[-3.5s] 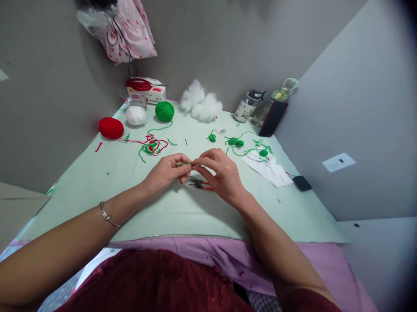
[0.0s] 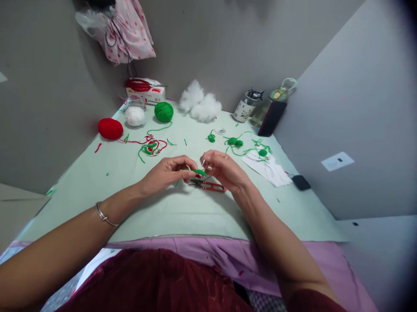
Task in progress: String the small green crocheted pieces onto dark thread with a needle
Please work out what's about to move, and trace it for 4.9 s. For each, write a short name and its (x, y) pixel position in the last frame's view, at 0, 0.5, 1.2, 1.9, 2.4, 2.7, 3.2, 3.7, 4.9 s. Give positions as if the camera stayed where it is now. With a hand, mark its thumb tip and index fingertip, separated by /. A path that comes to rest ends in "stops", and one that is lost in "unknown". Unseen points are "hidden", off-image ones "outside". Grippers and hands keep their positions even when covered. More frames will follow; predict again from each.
small green, white and red crocheted piece: (199, 173) (194, 168) (189, 159) (194, 161) (191, 161) stops
needle with dark thread: (203, 164) (269, 146) (270, 145) (199, 160) (204, 160) (200, 163) (198, 165) (197, 165) (192, 163)
left hand: (197, 174)/(196, 174) (193, 167)/(190, 167) (188, 159)/(184, 158) (194, 163)/(191, 164) (190, 162)/(185, 163) (191, 162)/(185, 164) (193, 164)/(188, 166) stops
right hand: (206, 155)/(208, 158) (275, 133)/(282, 138) (275, 133)/(279, 132) (199, 161)/(199, 166) (208, 159)/(204, 161) (203, 161)/(201, 167) (200, 163)/(200, 167) (196, 163)/(201, 167) (195, 164)/(190, 165)

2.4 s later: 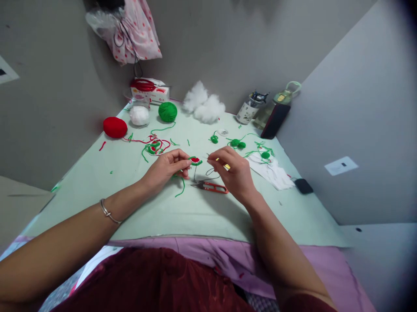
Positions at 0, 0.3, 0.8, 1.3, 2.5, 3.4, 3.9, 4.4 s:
small green, white and red crocheted piece: (195, 161) (196, 162) (197, 163) (197, 163) (194, 163) (184, 154) (194, 154) (198, 162)
needle with dark thread: (208, 160) (203, 164) (202, 165) (201, 165) (196, 164) (369, 135) (218, 158) (198, 166)
left hand: (195, 162)/(189, 163) (196, 162)/(189, 164) (197, 164)/(192, 166) (197, 164)/(192, 166) (198, 165)/(193, 167) (186, 156)/(179, 155) (193, 159)/(189, 158) (196, 162)/(195, 162)
right hand: (212, 160)/(208, 162) (207, 162)/(204, 167) (204, 164)/(204, 168) (200, 163)/(205, 168) (199, 165)/(194, 165) (385, 113)/(363, 113) (225, 148)/(221, 145) (197, 166)/(201, 171)

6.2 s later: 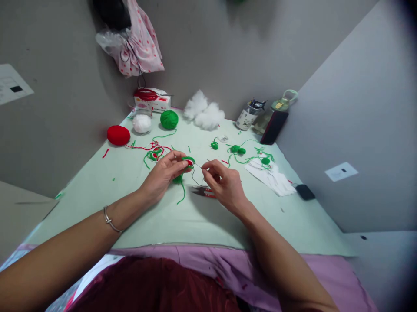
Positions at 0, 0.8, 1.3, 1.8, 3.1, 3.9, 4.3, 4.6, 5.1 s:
small green, white and red crocheted piece: (189, 161) (189, 161) (190, 164) (191, 167) (198, 176) (195, 171) (195, 174) (197, 170) (195, 170)
needle with dark thread: (199, 166) (199, 167) (199, 168) (199, 169) (236, 154) (252, 156) (199, 171) stops
left hand: (190, 162)/(186, 159) (191, 162)/(187, 159) (192, 164)/(188, 160) (195, 170)/(192, 167) (200, 176)/(198, 173) (196, 171)/(194, 169) (197, 168)/(197, 173) (201, 175)/(197, 174) (194, 163)/(194, 171)
right hand: (205, 171)/(204, 175) (205, 173)/(204, 177) (205, 174)/(204, 177) (203, 174)/(201, 177) (243, 143)/(243, 147) (258, 146)/(258, 140) (201, 173)/(197, 172) (200, 168)/(201, 172) (199, 167)/(200, 172)

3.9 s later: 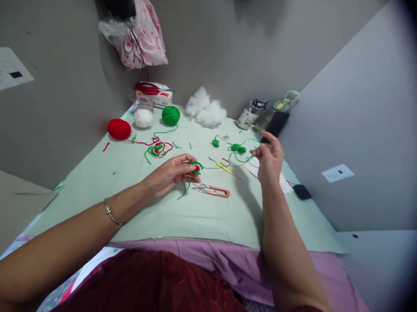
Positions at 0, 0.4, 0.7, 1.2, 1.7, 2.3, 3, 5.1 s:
small green, white and red crocheted piece: (197, 167) (197, 170) (199, 166) (197, 166) (199, 166) (197, 165) (200, 168) (191, 156)
needle with dark thread: (253, 154) (201, 167) (203, 165) (203, 165) (209, 168) (208, 165) (207, 168) (312, 151)
left hand: (199, 167)/(196, 165) (200, 164)/(199, 169) (203, 171)/(198, 170) (197, 159)/(196, 167) (198, 163)/(196, 166) (197, 163)/(194, 167) (200, 167)/(198, 170) (192, 157)/(188, 157)
right hand: (260, 145)/(260, 139) (203, 169)/(199, 168) (202, 164)/(203, 168) (201, 164)/(202, 169) (215, 158)/(208, 155) (213, 164)/(209, 167) (209, 167)/(208, 169) (329, 136)/(319, 141)

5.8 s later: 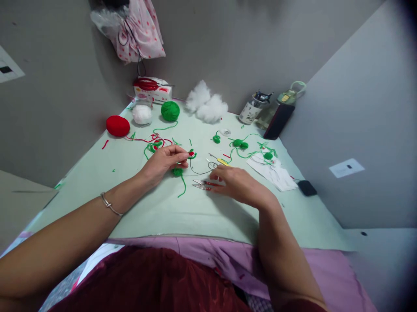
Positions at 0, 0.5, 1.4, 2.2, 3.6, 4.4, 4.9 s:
small green, white and red crocheted piece: (192, 154) (192, 153) (193, 155) (192, 156) (152, 121) (205, 139) (205, 139)
needle with dark thread: (213, 165) (213, 165) (213, 165) (213, 165) (213, 165) (206, 162) (239, 140)
orange thread snips: (210, 185) (210, 163) (210, 159) (204, 160) (205, 194) stops
left hand: (192, 154)/(186, 157) (191, 154)/(187, 155) (192, 154)/(188, 158) (192, 155)/(189, 159) (152, 123)/(149, 123) (188, 144)/(187, 143) (152, 134)/(152, 134)
right hand: (213, 184)/(213, 181) (213, 165)/(208, 170) (207, 163)/(206, 159) (204, 164)/(204, 161) (230, 157)/(225, 161) (208, 162)/(207, 165) (241, 137)/(239, 137)

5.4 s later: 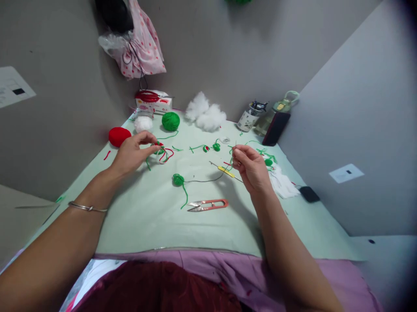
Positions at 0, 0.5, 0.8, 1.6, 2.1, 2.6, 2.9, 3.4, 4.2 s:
small green, white and red crocheted piece: (159, 153) (188, 164) (190, 167) (193, 170) (195, 171) (195, 173) (193, 170) (195, 175) (198, 180)
needle with dark thread: (233, 150) (196, 169) (196, 171) (198, 173) (199, 171) (198, 177) (195, 175) (198, 175) (249, 150)
left hand: (163, 149)/(159, 146) (191, 165)/(188, 165) (193, 167)/(190, 167) (195, 170)/(194, 172) (197, 169)/(193, 170) (198, 170)/(193, 171) (198, 169)/(193, 173) (201, 177)/(197, 178) (202, 179)/(195, 181)
right hand: (233, 151)/(233, 150) (200, 175)/(197, 177) (200, 176)/(198, 178) (199, 174)/(199, 177) (198, 174)/(199, 172) (200, 175)/(200, 179) (195, 176)/(193, 177) (198, 175)/(196, 177) (251, 143)/(255, 145)

